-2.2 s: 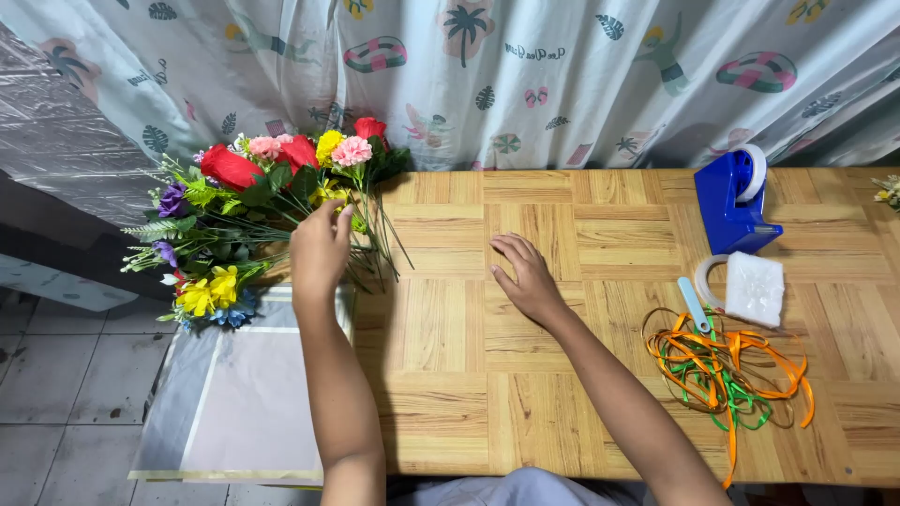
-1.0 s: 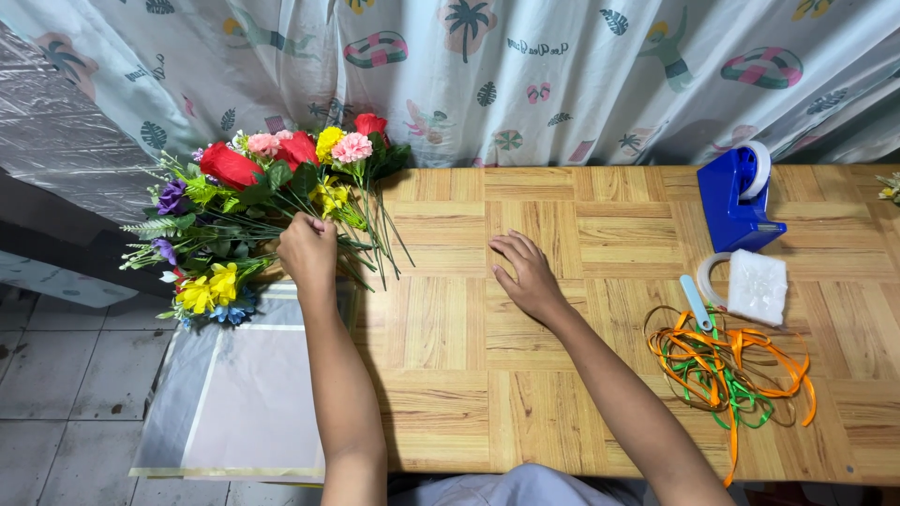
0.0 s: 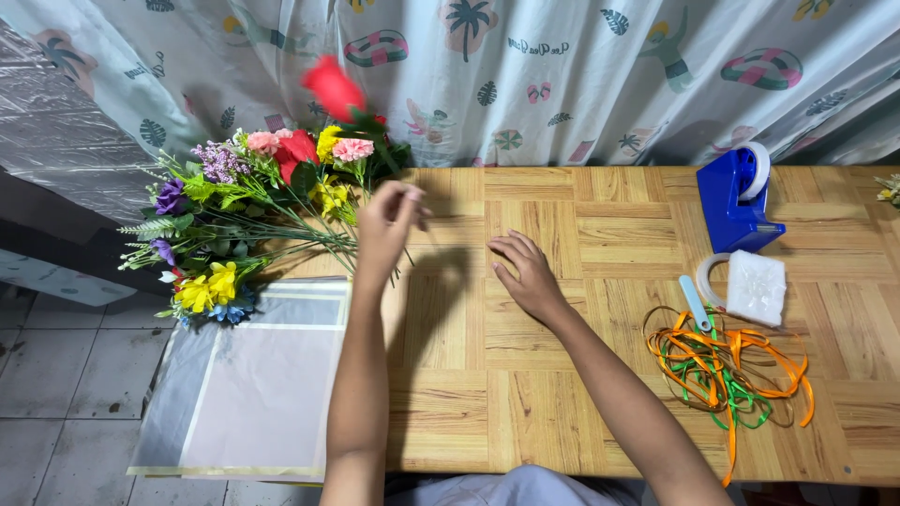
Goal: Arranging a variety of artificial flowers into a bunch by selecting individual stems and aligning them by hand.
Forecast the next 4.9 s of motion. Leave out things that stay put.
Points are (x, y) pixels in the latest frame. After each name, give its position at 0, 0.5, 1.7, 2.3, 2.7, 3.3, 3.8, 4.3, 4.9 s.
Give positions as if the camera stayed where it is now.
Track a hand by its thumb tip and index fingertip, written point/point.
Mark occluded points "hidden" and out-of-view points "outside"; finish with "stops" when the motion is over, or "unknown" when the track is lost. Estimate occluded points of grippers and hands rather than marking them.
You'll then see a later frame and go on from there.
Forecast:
red rose stem: (346, 105) (520, 181) (524, 186) (515, 188) (508, 191) stops
red rose stem with leaves: (298, 153) (298, 153) (298, 153) (298, 153) (298, 153) (299, 152) (298, 148) (363, 97) (377, 66)
yellow and pink carnation sprig: (345, 152) (345, 152) (345, 152) (345, 152) (345, 152) (345, 152) (345, 152) (434, 155) (464, 179)
left hand: (415, 194)/(423, 193) (523, 254)/(530, 253) (400, 203)/(397, 195) (320, 221)/(296, 214) (346, 225)/(328, 221) (345, 230)/(339, 231) (340, 217)/(333, 217) (350, 204)/(347, 203) (366, 186)/(368, 183)
right hand: (495, 265)/(486, 248) (536, 230)/(514, 227) (520, 241)/(510, 240) (515, 245)/(504, 245) (512, 247)/(501, 247) stops

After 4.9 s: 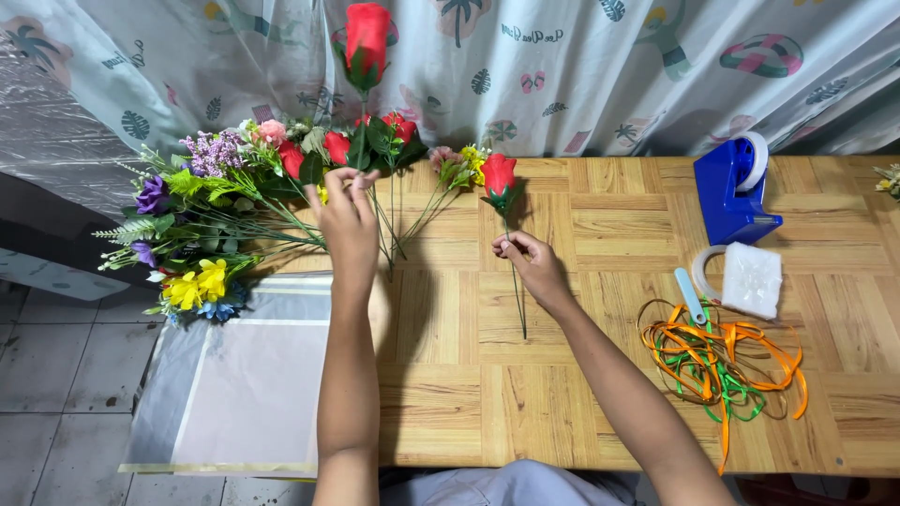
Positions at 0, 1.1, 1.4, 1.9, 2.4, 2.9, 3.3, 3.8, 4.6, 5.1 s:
red rose stem: (499, 187) (553, 169) (556, 168) (554, 169) (551, 166) (547, 168) (545, 167) (482, 195) (476, 196) (474, 198)
red rose stem with leaves: (366, 53) (535, 167) (535, 167) (531, 169) (525, 169) (522, 172) (521, 171) (512, 178) (501, 176) (499, 177)
yellow and pink carnation sprig: (457, 170) (457, 170) (457, 170) (417, 113) (350, 146) stops
left hand: (357, 179)/(360, 175) (515, 271)/(512, 269) (443, 224)/(437, 216) (409, 194)/(407, 172) (389, 215)/(359, 207) (419, 234)/(413, 207) (419, 224)/(401, 201) (487, 241)/(490, 226) (270, 210)/(239, 197) (287, 220)/(252, 207)
right hand: (504, 246)/(493, 246) (526, 226)/(515, 223) (525, 227)/(516, 223) (523, 228)/(514, 224) (521, 229)/(512, 225) (520, 230)/(511, 226) (519, 231)/(510, 226) (508, 246)/(501, 237) (505, 243)/(495, 239) (503, 244)/(495, 242)

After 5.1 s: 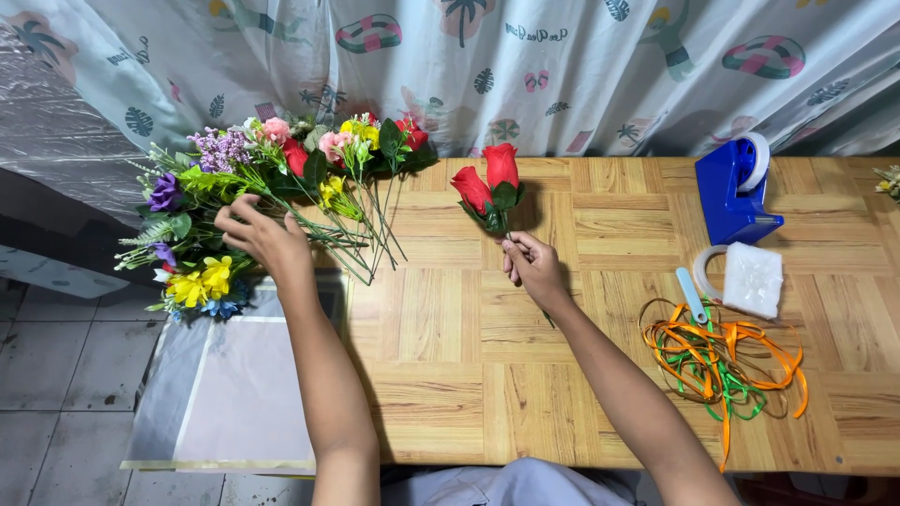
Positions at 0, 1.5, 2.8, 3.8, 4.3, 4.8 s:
red rose stem: (477, 197) (475, 198) (474, 198) (524, 172) (511, 176) (507, 178)
red rose stem with leaves: (502, 176) (498, 177) (500, 177) (547, 167) (534, 167) (528, 165)
pink carnation sprig with fern: (269, 135) (262, 128) (222, 80) (492, 159) (477, 172) (486, 172)
left hand: (289, 218)/(255, 205) (337, 211)/(327, 217) (359, 178)/(337, 162) (523, 268)/(531, 246) (527, 270)/(519, 274) (525, 273)/(521, 279)
right hand: (505, 243)/(497, 240) (504, 245)/(495, 241) (504, 246)/(496, 241) (525, 231)/(521, 229) (516, 235)/(513, 229) (511, 238)/(507, 237)

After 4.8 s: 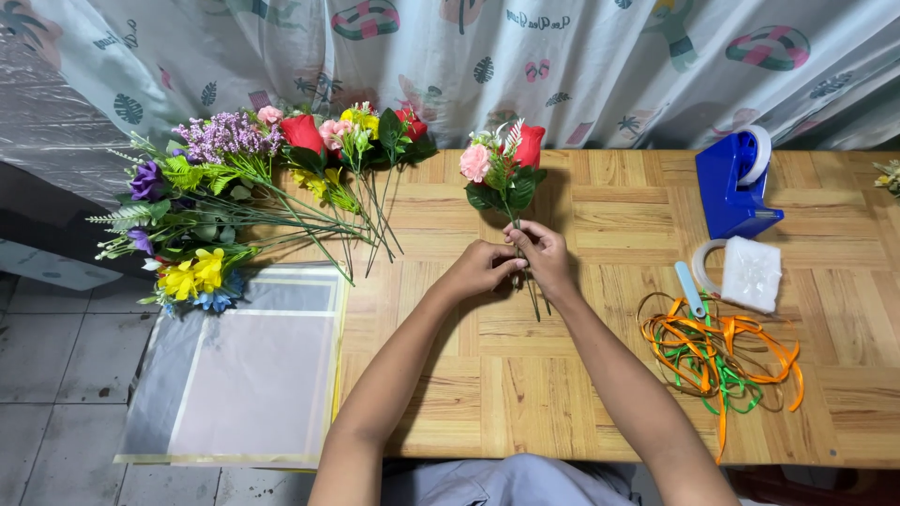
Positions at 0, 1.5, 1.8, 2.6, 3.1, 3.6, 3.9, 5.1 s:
red rose stem: (506, 169) (460, 193) (454, 189) (439, 188) (444, 172) (450, 184) (455, 189) (436, 191)
red rose stem with leaves: (527, 155) (495, 193) (493, 188) (457, 192) (443, 204) (437, 213) (434, 218) (429, 227)
pink carnation sprig with fern: (485, 162) (520, 164) (519, 163) (495, 173) (481, 171) (492, 170) (493, 175) (473, 173)
left hand: (523, 265)/(520, 271) (507, 235)/(498, 231) (498, 226)/(494, 228) (503, 224)/(492, 218) (502, 212)/(507, 206) (515, 210)/(494, 213) (515, 216)/(511, 232) (512, 214)/(505, 214)
right hand: (510, 230)/(506, 229) (501, 238)/(496, 250) (495, 241)/(493, 255) (495, 245)/(484, 247) (495, 241)/(487, 232) (503, 240)/(498, 235) (492, 249)/(483, 241) (488, 257)/(495, 241)

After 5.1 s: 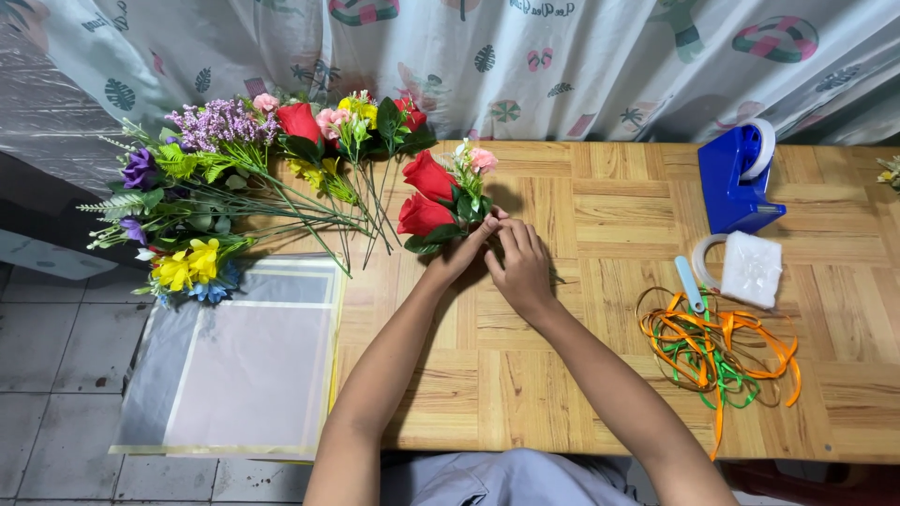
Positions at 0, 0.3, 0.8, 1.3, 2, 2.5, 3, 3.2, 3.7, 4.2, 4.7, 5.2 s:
red rose stem: (436, 183) (441, 182) (448, 176) (435, 169) (463, 184) (459, 186) (465, 184) (463, 183) (453, 183) (455, 185) (455, 181) (449, 175)
red rose stem with leaves: (429, 219) (439, 216) (442, 209) (460, 195) (429, 193) (424, 197) (430, 196) (428, 198) (418, 203) (415, 210) stops
pink carnation sprig with fern: (474, 164) (474, 160) (483, 159) (423, 196) (424, 231) (423, 235) (431, 236) (431, 236) (440, 233) (443, 230) (457, 225) (455, 213)
left hand: (513, 206)/(506, 206) (525, 218)/(516, 204) (543, 202)/(513, 203) (512, 229)/(525, 216) (527, 228)/(502, 203) (523, 208)/(495, 204) (515, 225)/(490, 213) (516, 230)/(495, 215) (520, 233)/(506, 213) (519, 219)/(499, 208) (507, 219)/(509, 227) (505, 224)/(502, 206)
right hand: (488, 250)/(495, 234) (507, 246)/(499, 224) (500, 239)/(497, 226) (509, 238)/(500, 229) (512, 243)/(498, 233) (503, 231)/(499, 227) (509, 232)/(507, 237) (510, 231)/(502, 239) (506, 231)/(498, 242) (509, 231)/(503, 238) (511, 229)/(506, 231) (522, 220)/(513, 217)

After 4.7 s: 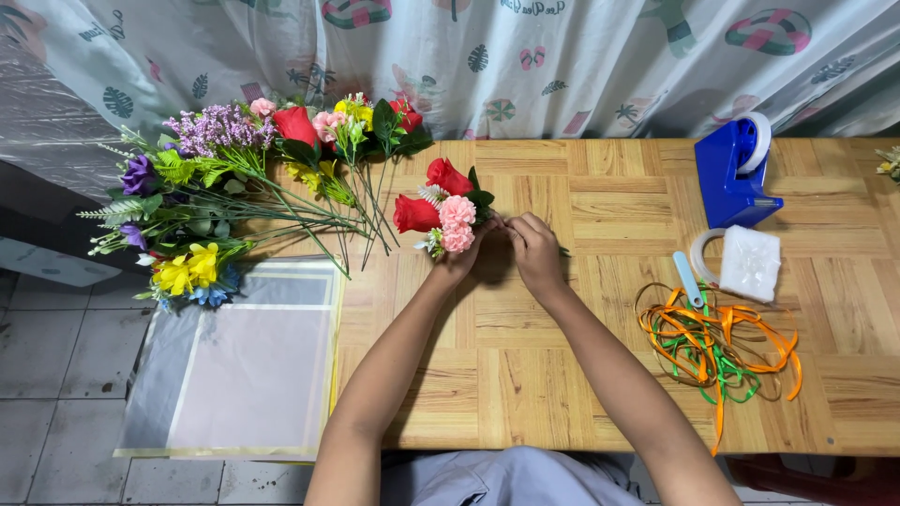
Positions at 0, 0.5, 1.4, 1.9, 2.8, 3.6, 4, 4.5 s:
red rose stem: (451, 180) (445, 175) (431, 166) (435, 163) (433, 181) (438, 184) (440, 189) (445, 178)
red rose stem with leaves: (419, 215) (417, 212) (400, 205) (398, 196) (410, 225) (403, 216) (415, 219) (414, 206)
pink carnation sprig with fern: (454, 224) (452, 212) (430, 200) (425, 193) (443, 219) (431, 227) (438, 243) (433, 229)
left hand: (505, 218)/(507, 225) (503, 222)/(500, 204) (490, 203)/(491, 213) (489, 214)/(488, 220) (502, 216)/(499, 217) (509, 202)/(480, 189) (512, 231)/(509, 197) (490, 212)/(483, 193)

